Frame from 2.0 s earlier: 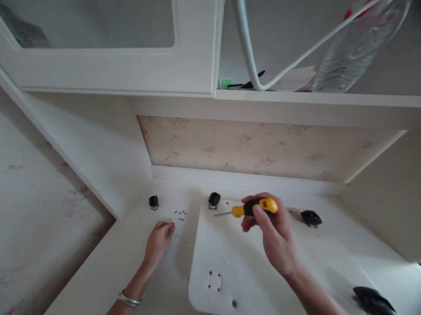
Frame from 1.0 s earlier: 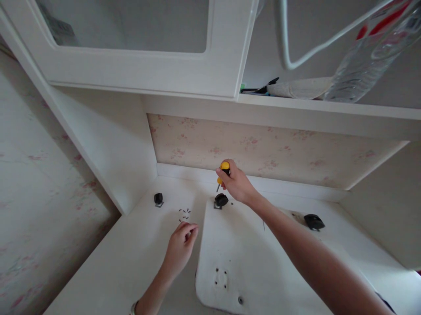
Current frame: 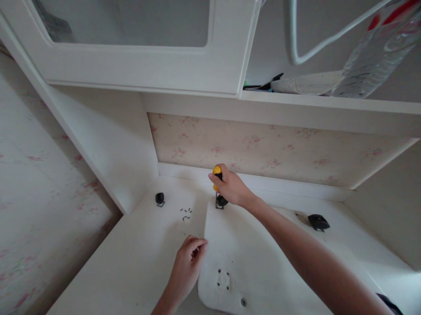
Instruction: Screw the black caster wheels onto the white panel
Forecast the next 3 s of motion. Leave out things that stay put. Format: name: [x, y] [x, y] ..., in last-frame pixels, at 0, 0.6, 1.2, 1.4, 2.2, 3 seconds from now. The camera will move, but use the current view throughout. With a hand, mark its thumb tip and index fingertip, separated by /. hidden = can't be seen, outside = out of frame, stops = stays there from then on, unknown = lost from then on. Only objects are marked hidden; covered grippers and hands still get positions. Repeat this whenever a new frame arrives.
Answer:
left hand: [206, 244]/[211, 245] [207, 245]/[211, 247] [206, 245]/[210, 248] [206, 245]/[210, 249] [218, 189]/[219, 186] [223, 188]/[221, 183]
right hand: [211, 175]/[214, 174] [211, 172]/[215, 170] [210, 175]/[213, 174] [212, 175]/[215, 175] [210, 175]/[216, 176] [217, 174]/[221, 169]

